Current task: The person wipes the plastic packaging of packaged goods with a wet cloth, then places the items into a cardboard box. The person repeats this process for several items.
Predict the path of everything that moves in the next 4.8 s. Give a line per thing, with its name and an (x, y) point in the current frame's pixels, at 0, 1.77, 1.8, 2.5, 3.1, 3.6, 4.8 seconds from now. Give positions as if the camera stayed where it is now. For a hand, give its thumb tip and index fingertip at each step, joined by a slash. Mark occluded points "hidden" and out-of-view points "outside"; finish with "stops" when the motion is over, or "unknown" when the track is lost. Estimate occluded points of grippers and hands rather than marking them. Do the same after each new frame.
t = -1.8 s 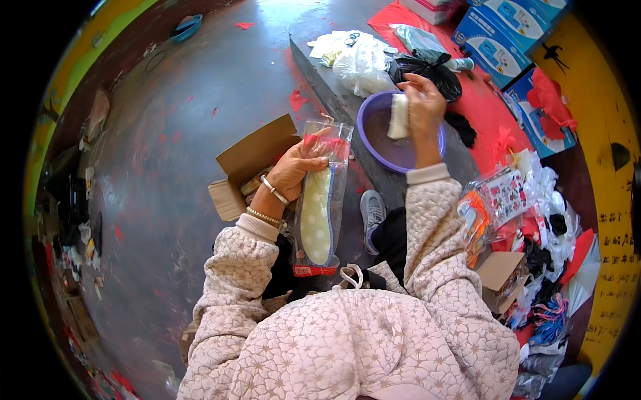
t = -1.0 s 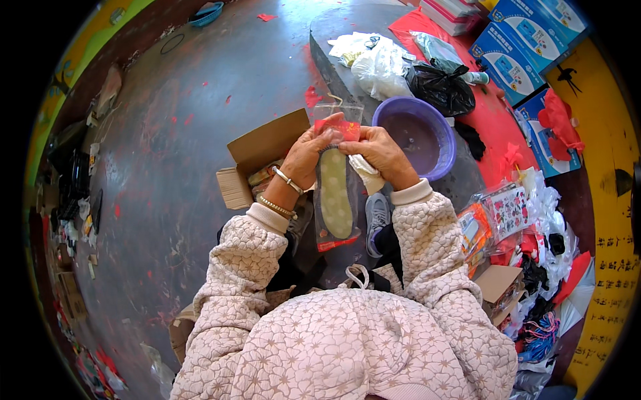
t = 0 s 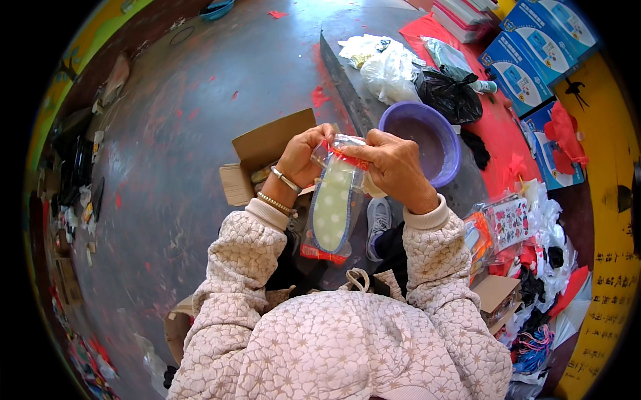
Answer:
white cloth: (374, 187) hidden hidden (434, 137) (385, 164) (378, 168) (414, 165)
packaged pale yellow dotted insoles with orange label: (333, 202) (341, 113) (340, 113) (344, 130) (353, 130) (348, 135) (280, 139)
left hand: (327, 131)/(328, 137) (308, 134)/(318, 124) (308, 134)/(318, 124) (307, 146)/(316, 135) (301, 136)/(322, 128) (313, 144)/(324, 133) (252, 138)/(255, 136)
right hand: (361, 158)/(347, 152) (339, 157)/(334, 142) (349, 151)/(345, 137) (446, 111)/(440, 120) (374, 119)/(368, 119) (365, 126)/(365, 114) (422, 131)/(423, 129)

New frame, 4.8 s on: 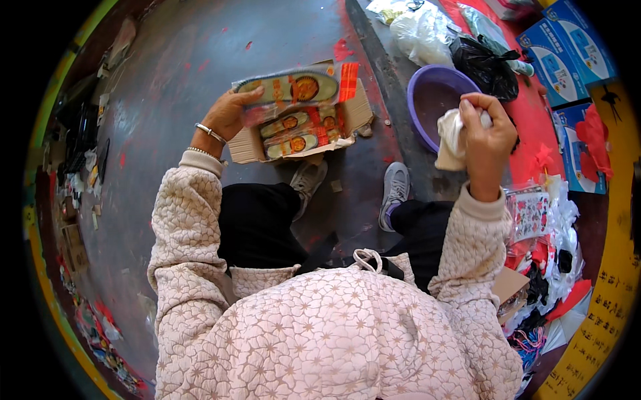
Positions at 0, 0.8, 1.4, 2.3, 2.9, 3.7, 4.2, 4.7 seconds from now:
white cloth: (452, 139) (457, 160) (461, 177) (423, 172) (412, 167) (410, 164) stops
packaged pale yellow dotted insoles with orange label: (294, 91) (291, 125) (318, 124) (326, 122) (331, 117) stops
left hand: (260, 89)/(265, 87) (278, 126)/(273, 125) (309, 134)/(307, 136) (327, 140)/(322, 141) (330, 137)/(326, 135) (326, 138)/(330, 116) (310, 119)/(317, 102) (320, 132)/(321, 111)
right hand: (466, 102)/(467, 100) (465, 141)/(467, 129) (466, 155)/(470, 144) (431, 157)/(431, 143) (419, 154)/(420, 141) stops

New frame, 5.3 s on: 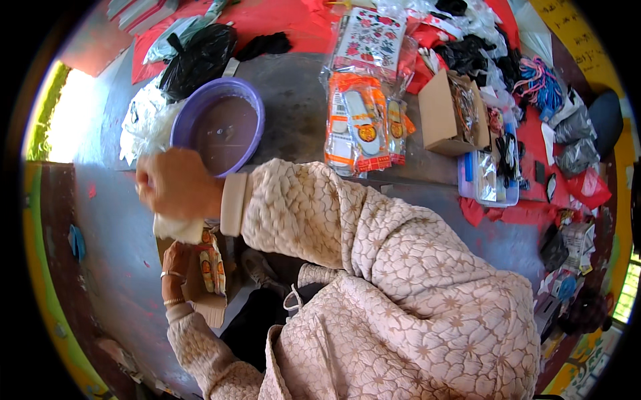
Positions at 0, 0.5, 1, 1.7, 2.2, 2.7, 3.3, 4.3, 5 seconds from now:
white cloth: (178, 228) (370, 161) (369, 157) (404, 146) (404, 137) (403, 127) (203, 258) (167, 245) (181, 235)
packaged blue-edged insoles: (362, 122) (364, 117) (367, 114) (381, 116) (365, 127) (382, 91) (137, 354) (174, 324) (157, 312)
left hand: (190, 250)/(190, 238) (229, 246)/(227, 230) (234, 235)/(229, 220) (235, 236)/(230, 221) (238, 235)/(234, 224) (249, 213)/(248, 201) (123, 295)/(121, 250) (186, 273)/(167, 238) (184, 263)/(153, 239)
right hand: (150, 184)/(157, 181) (357, 134)/(372, 133) (361, 131)/(371, 130) (386, 126)/(388, 128) (371, 139)/(382, 133) (385, 103)/(388, 97) (163, 264)/(164, 264) (145, 224)/(141, 225) (148, 238)/(147, 225)

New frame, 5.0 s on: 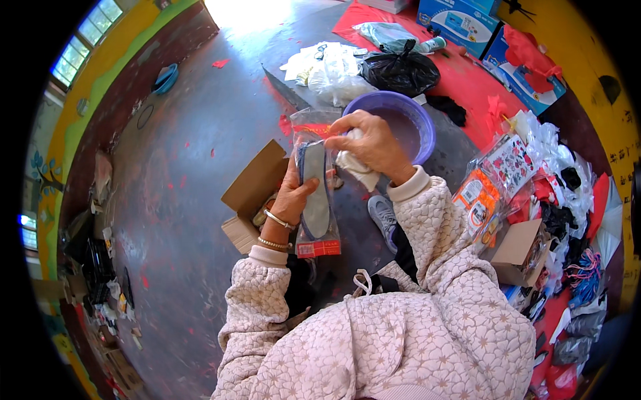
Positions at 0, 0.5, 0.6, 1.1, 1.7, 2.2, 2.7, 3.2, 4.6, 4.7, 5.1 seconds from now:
white cloth: (358, 167) (347, 178) (346, 179) (382, 141) (345, 169) (349, 174) (352, 170) (347, 183) (319, 182) (321, 171) (373, 138)
packaged blue-edged insoles: (316, 188) (315, 187) (314, 191) (317, 190) (318, 185) (321, 189) (317, 190) (322, 195) (318, 222) (318, 223) (311, 205)
left hand: (319, 184)/(306, 144) (318, 187)/(312, 146) (323, 190)/(319, 150) (318, 180)/(311, 144) (317, 176)/(309, 144) (307, 156)/(319, 153) (297, 154)/(310, 143) (309, 162)/(316, 154) (333, 182)/(326, 146) (334, 188)/(328, 151) (309, 171)/(297, 133)
right hand: (332, 141)/(336, 134) (325, 157)/(322, 149) (326, 152)/(327, 147) (365, 101)/(369, 112) (327, 138)/(326, 138) (326, 147)/(324, 145) (328, 140)/(331, 144) (323, 158)/(323, 164) (310, 142)/(307, 135) (316, 136)/(310, 131) (362, 102)/(355, 124)

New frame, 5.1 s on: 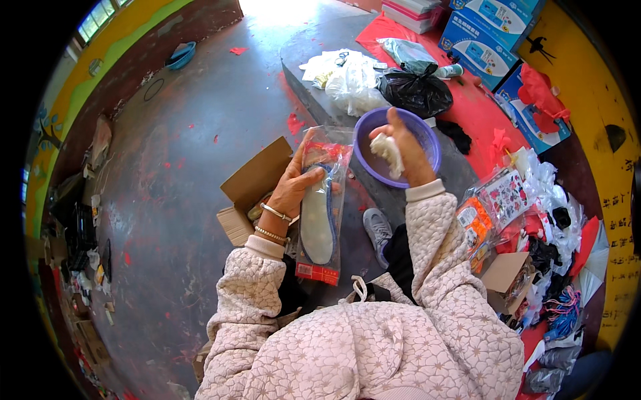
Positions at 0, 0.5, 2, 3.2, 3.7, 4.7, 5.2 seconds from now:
white cloth: (388, 153) (393, 146) (405, 152) (394, 141) (359, 210) (333, 184) (372, 144)
packaged blue-edged insoles: (319, 208) (320, 213) (317, 225) (321, 199) (314, 191) (328, 191) (322, 192)
left hand: (325, 174)/(317, 135) (333, 179)/(332, 147) (341, 205)/(349, 177) (314, 160)/(311, 136) (283, 148)/(293, 140) (321, 177)/(324, 156) (320, 170)/(324, 152)
right hand: (384, 117)/(372, 136) (382, 117)/(381, 121) (383, 132)/(385, 134) (393, 112)/(391, 120) (331, 206)/(328, 205) (328, 148)/(329, 146) (371, 109)/(376, 111)

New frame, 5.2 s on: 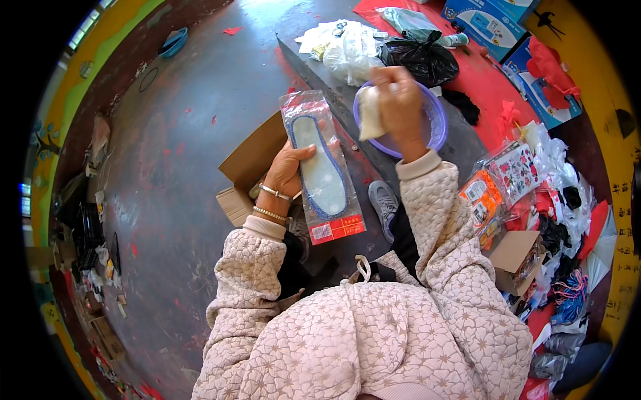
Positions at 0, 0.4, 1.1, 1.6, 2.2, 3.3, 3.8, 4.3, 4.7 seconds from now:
white cloth: (371, 113) (336, 195) (341, 179) (359, 167) (366, 154) (394, 115) (408, 120) (339, 173) (358, 184)
packaged blue-edged insoles: (319, 167) (293, 155) (277, 120) (293, 125) (311, 112) (325, 113) (308, 97) (328, 95) (311, 117)
left hand: (315, 143)/(320, 124) (265, 119)/(292, 113) (240, 117)/(238, 105) (229, 117)/(224, 101) (241, 118)/(210, 99) (291, 139)/(296, 130) (278, 140)/(284, 123) (297, 137)/(312, 123) (291, 150)/(315, 128)
right hand: (367, 75)/(373, 78) (321, 179)/(322, 171) (326, 143)/(318, 148) (354, 123)/(346, 131) (362, 115)/(354, 122) (401, 88)/(397, 88) (407, 87)/(400, 97) (316, 143)/(310, 139) (325, 161)/(320, 161)

